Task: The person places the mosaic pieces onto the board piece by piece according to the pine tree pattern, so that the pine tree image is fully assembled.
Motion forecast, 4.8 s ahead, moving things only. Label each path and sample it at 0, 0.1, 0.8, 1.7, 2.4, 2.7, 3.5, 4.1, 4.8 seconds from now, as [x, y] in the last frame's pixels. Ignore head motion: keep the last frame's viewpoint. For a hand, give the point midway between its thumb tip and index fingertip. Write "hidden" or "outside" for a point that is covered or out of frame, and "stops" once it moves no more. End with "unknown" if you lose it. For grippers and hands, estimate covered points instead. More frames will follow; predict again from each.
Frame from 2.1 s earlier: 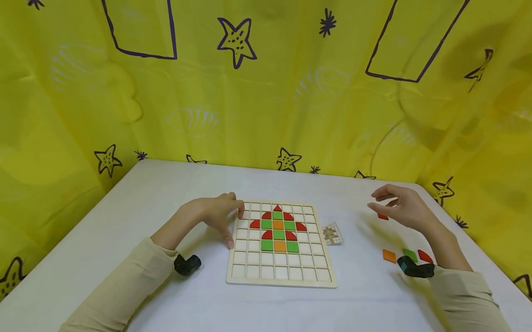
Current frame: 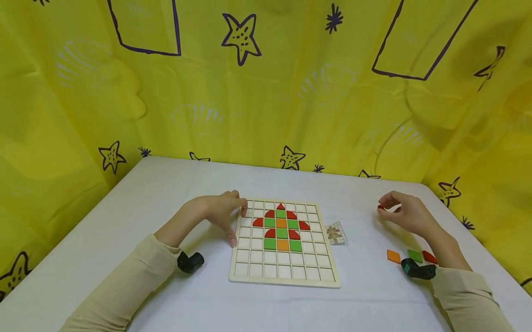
red quarter-circle tile: [382, 207] [378, 205] [359, 199] [330, 219] [314, 242] [312, 245] [308, 248] stops
right hand: [383, 210] [381, 209] [361, 204] [332, 223] [314, 246] [312, 250] [315, 243] [351, 234] [391, 239]

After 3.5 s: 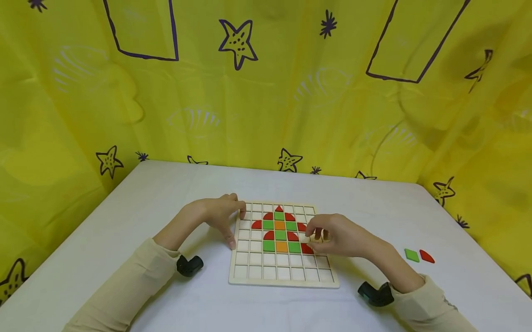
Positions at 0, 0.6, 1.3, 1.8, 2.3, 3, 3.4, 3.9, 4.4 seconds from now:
right hand: [313, 244] [348, 235] [388, 238] [413, 250] [426, 261] [426, 260] [423, 259] [420, 259] [424, 258]

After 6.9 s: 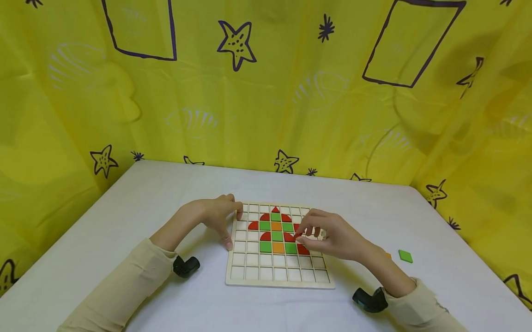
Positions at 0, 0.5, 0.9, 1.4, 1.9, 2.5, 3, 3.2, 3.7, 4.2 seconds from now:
red quarter-circle tile: [298, 235] [274, 242] [261, 243] [252, 246] stops
right hand: [303, 240] [281, 247] [265, 247] [258, 250] [260, 253] [282, 251] [306, 250] [319, 246] [346, 242] [369, 244]

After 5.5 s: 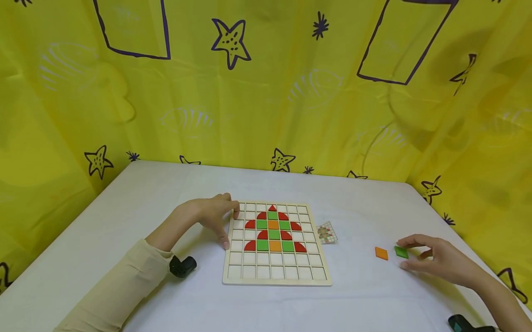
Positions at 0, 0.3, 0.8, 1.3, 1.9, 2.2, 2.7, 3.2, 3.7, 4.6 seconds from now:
green square tile: [402, 252] [401, 251] [401, 253] [384, 247] [360, 243] [347, 241] [330, 242] [309, 245] [286, 250] [275, 257]
right hand: [405, 256] [406, 255] [406, 258] [391, 252] [367, 248] [356, 246] [337, 247] [316, 249] [291, 256] [281, 261]

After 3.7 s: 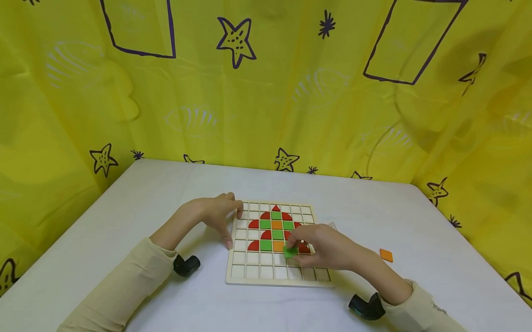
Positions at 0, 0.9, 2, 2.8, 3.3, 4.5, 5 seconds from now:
green square tile: [290, 251] [279, 257] stops
right hand: [295, 257] [285, 262] [302, 263] [338, 258] [356, 257] [389, 260] [390, 260]

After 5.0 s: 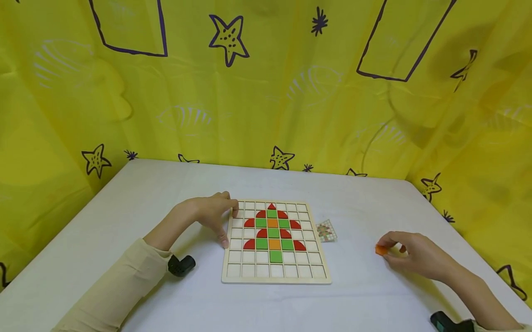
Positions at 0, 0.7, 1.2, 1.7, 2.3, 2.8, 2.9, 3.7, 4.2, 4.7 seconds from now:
orange square tile: [382, 250] [370, 244] [352, 240] [339, 240] [321, 242] [308, 246] [304, 247] [284, 263] [278, 268] hidden
right hand: [384, 256] [374, 250] [359, 246] [346, 244] [328, 246] [314, 250] [311, 252] [288, 267] [283, 271] unknown

